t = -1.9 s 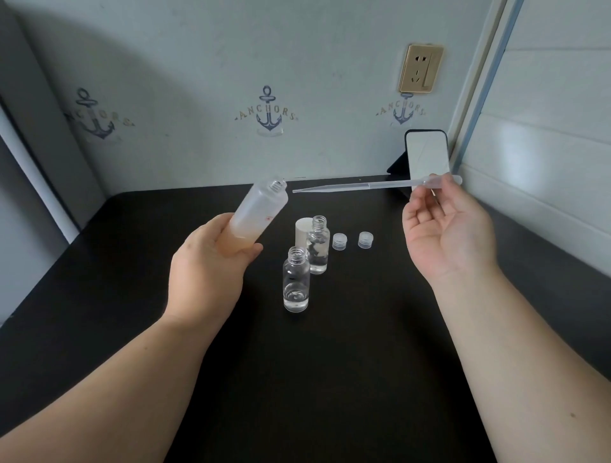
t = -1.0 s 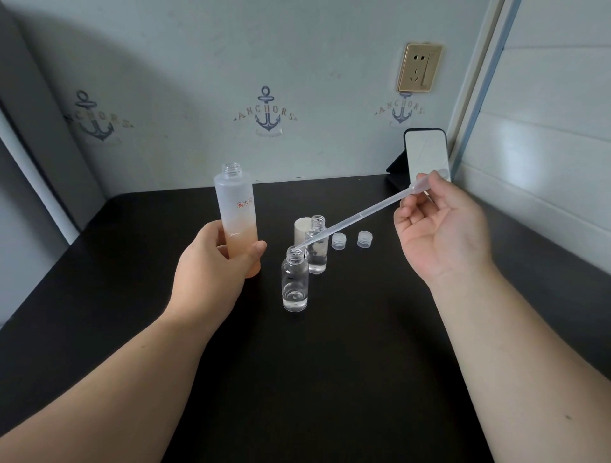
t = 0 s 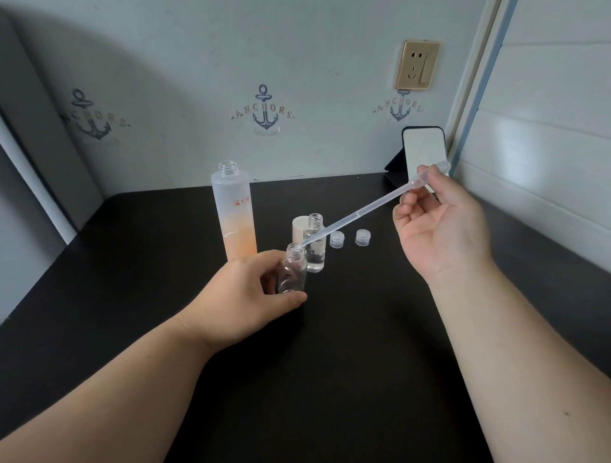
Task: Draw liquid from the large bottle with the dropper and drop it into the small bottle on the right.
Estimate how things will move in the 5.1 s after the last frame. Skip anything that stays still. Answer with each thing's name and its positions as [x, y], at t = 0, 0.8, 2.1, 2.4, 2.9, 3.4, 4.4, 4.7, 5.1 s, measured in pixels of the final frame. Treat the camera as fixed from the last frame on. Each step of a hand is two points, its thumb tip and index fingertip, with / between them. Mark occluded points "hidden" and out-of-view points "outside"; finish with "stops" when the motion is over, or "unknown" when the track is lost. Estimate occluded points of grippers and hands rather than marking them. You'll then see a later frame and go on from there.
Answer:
large frosted orange bottle: [235, 219] [235, 219] [235, 220] [243, 222] [252, 223] [258, 230] [267, 239] stops
clear plastic dropper: [373, 205] [371, 207] [367, 189] [367, 180] [368, 181] [364, 189] [293, 228] [302, 224] [315, 215]
left hand: [304, 296]/[290, 282] [301, 294]/[297, 278] [258, 239]/[224, 213] [258, 244]/[246, 226] [259, 248]/[255, 222] [252, 253]/[251, 222] [259, 261]/[255, 223] stops
right hand: [419, 172]/[412, 172] [416, 175]/[415, 171] [420, 175]/[415, 179] [423, 172]/[416, 177] [425, 170]/[419, 174] [418, 174]/[415, 175] [338, 214]/[333, 209] [351, 206]/[342, 205] [368, 194]/[356, 195]

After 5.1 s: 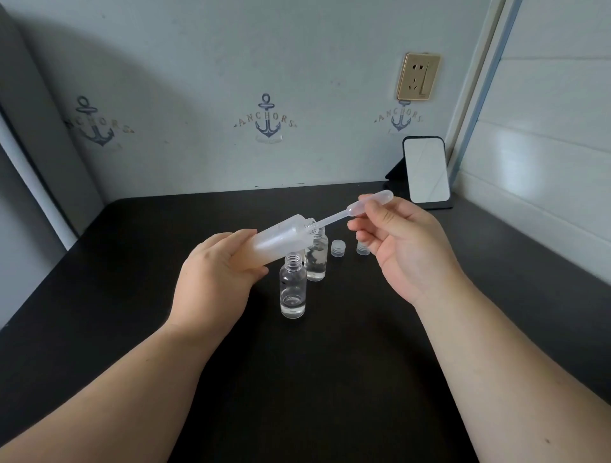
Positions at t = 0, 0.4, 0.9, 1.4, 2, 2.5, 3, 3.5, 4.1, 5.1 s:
large frosted orange bottle: [266, 244] [259, 235] [240, 226] stops
clear plastic dropper: [318, 224] [369, 194] [375, 207] [372, 218] [372, 218] [374, 216] [373, 218] [373, 220] [375, 214] [366, 213]
left hand: [260, 267]/[253, 229] [255, 256]/[250, 228] [255, 247]/[240, 229] [262, 248]/[239, 229] [249, 263]/[257, 251] [304, 302]/[301, 284] [305, 303]/[304, 281] [306, 302]/[307, 283] [314, 310]/[302, 284] [261, 247]/[240, 228]
right hand: [370, 205]/[359, 205] [425, 182]/[415, 184] [429, 184]/[424, 191] [422, 184]/[418, 192] [422, 185]/[412, 191] [422, 182]/[415, 186] [422, 182]/[418, 185] [420, 187]/[417, 186] [424, 186]/[419, 188] [421, 191]/[419, 199]

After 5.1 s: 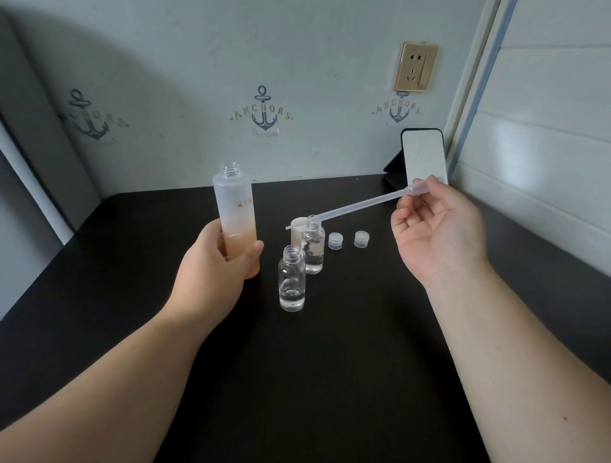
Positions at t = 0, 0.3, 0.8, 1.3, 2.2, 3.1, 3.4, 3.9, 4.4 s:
large frosted orange bottle: [237, 221] [245, 223] [255, 225] [262, 235] [268, 239] [251, 227] [240, 220] [232, 221] [233, 220]
clear plastic dropper: [363, 205] [364, 194] [367, 182] [362, 194] [297, 230] [368, 186] [373, 190] [370, 210] [371, 208]
left hand: [258, 240]/[236, 221] [261, 244]/[247, 227] [263, 249]/[259, 223] [256, 256]/[255, 225] [262, 261]/[259, 223] [249, 249]/[242, 223] [252, 241]/[235, 222] [252, 240]/[228, 221] [218, 229]/[204, 212]
right hand: [418, 182]/[416, 190] [418, 179]/[413, 185] [423, 173]/[419, 176] [413, 176]/[412, 176] [342, 213]/[335, 211] [423, 173]/[411, 177] [428, 176]/[422, 182] [420, 178]/[413, 184] [421, 173]/[411, 177]

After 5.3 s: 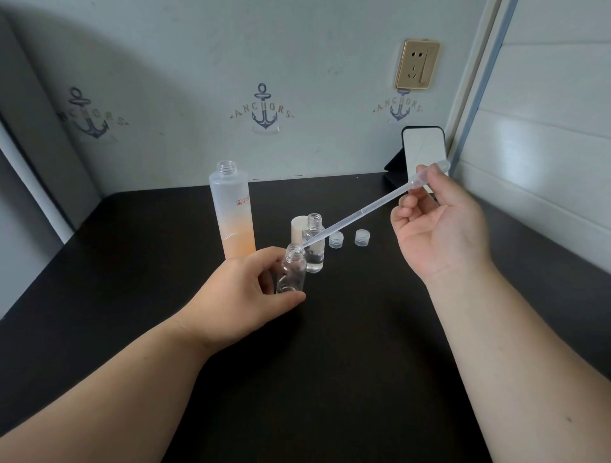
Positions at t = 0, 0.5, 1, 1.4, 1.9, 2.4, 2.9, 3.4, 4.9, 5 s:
large frosted orange bottle: [234, 219] [234, 219] [234, 219] [234, 219] [234, 219] [234, 220] [248, 221] [259, 233] stops
clear plastic dropper: [372, 206] [371, 207] [371, 208] [370, 208] [360, 209] [356, 202] [366, 190] [361, 205] [335, 213] [347, 207]
left hand: [304, 297]/[294, 277] [304, 295]/[301, 269] [303, 295]/[299, 273] [301, 295]/[290, 277] [256, 266]/[269, 250] [252, 238]/[235, 223] [256, 244]/[250, 224] [252, 256]/[249, 221] [253, 258]/[245, 220] [250, 256]/[243, 220]
right hand: [418, 170]/[413, 172] [418, 171]/[419, 172] [416, 174]/[413, 172] [420, 175]/[412, 179] [418, 194]/[410, 201] [417, 198]/[407, 199] [429, 189]/[419, 191] [415, 195]/[411, 199] [391, 200]/[379, 200] [405, 196]/[394, 197]

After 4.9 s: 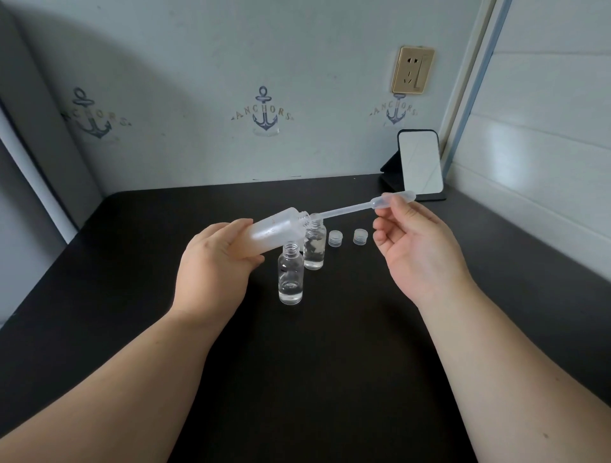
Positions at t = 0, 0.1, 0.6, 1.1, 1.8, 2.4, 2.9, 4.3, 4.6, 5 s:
large frosted orange bottle: [265, 236] [263, 232] [248, 217] [238, 218] stops
clear plastic dropper: [336, 213] [347, 207] [369, 210] [365, 221] [368, 220] [371, 219] [370, 220] [371, 215] [369, 207] [362, 207]
left hand: [256, 256]/[249, 219] [254, 254]/[247, 219] [255, 239]/[248, 226] [255, 236]/[235, 217] [268, 250]/[272, 241] [299, 286]/[293, 274] [297, 287]/[297, 273] [290, 265]/[289, 253] [234, 235]/[217, 215] [256, 240]/[238, 223]
right hand: [389, 200]/[378, 200] [402, 197]/[392, 198] [420, 200]/[414, 204] [416, 199]/[412, 204] [414, 200]/[411, 201] [416, 198]/[413, 197] [419, 194]/[416, 194] [424, 196]/[415, 201] [422, 195]/[414, 200] [416, 195]/[408, 201]

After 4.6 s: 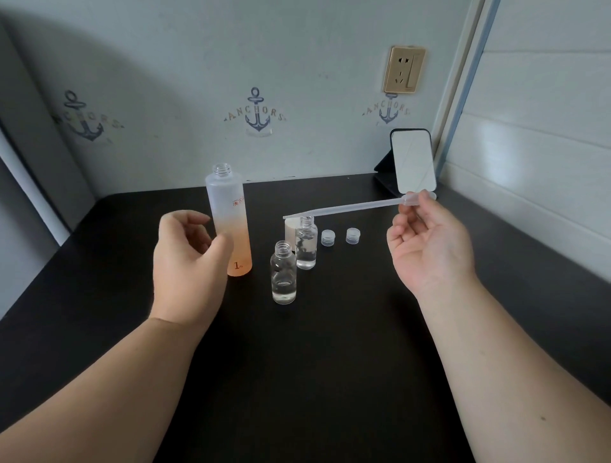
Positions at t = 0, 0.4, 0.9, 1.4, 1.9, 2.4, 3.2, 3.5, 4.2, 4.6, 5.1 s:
large frosted orange bottle: [229, 220] [229, 221] [248, 224] [256, 233] [264, 239] [264, 239] [251, 226] [237, 217] [235, 221] stops
clear plastic dropper: [360, 206] [353, 206] [359, 194] [352, 205] [294, 233] [289, 235] [352, 199] [362, 197] [360, 217] stops
left hand: [224, 235]/[207, 216] [248, 240]/[229, 223] [250, 249]/[244, 223] [247, 256]/[242, 221] [250, 262]/[248, 225] [251, 261]/[248, 223] [243, 249]/[237, 218] [243, 241]/[233, 225] [255, 242]/[232, 220] [227, 238]/[216, 220] [297, 284]/[283, 258]
right hand: [411, 193]/[403, 199] [406, 194]/[398, 199] [416, 189]/[411, 194] [403, 194]/[401, 194] [344, 218]/[337, 215] [337, 222]/[330, 217] [407, 194]/[397, 195] [412, 198]/[410, 200] [408, 195]/[403, 202] stops

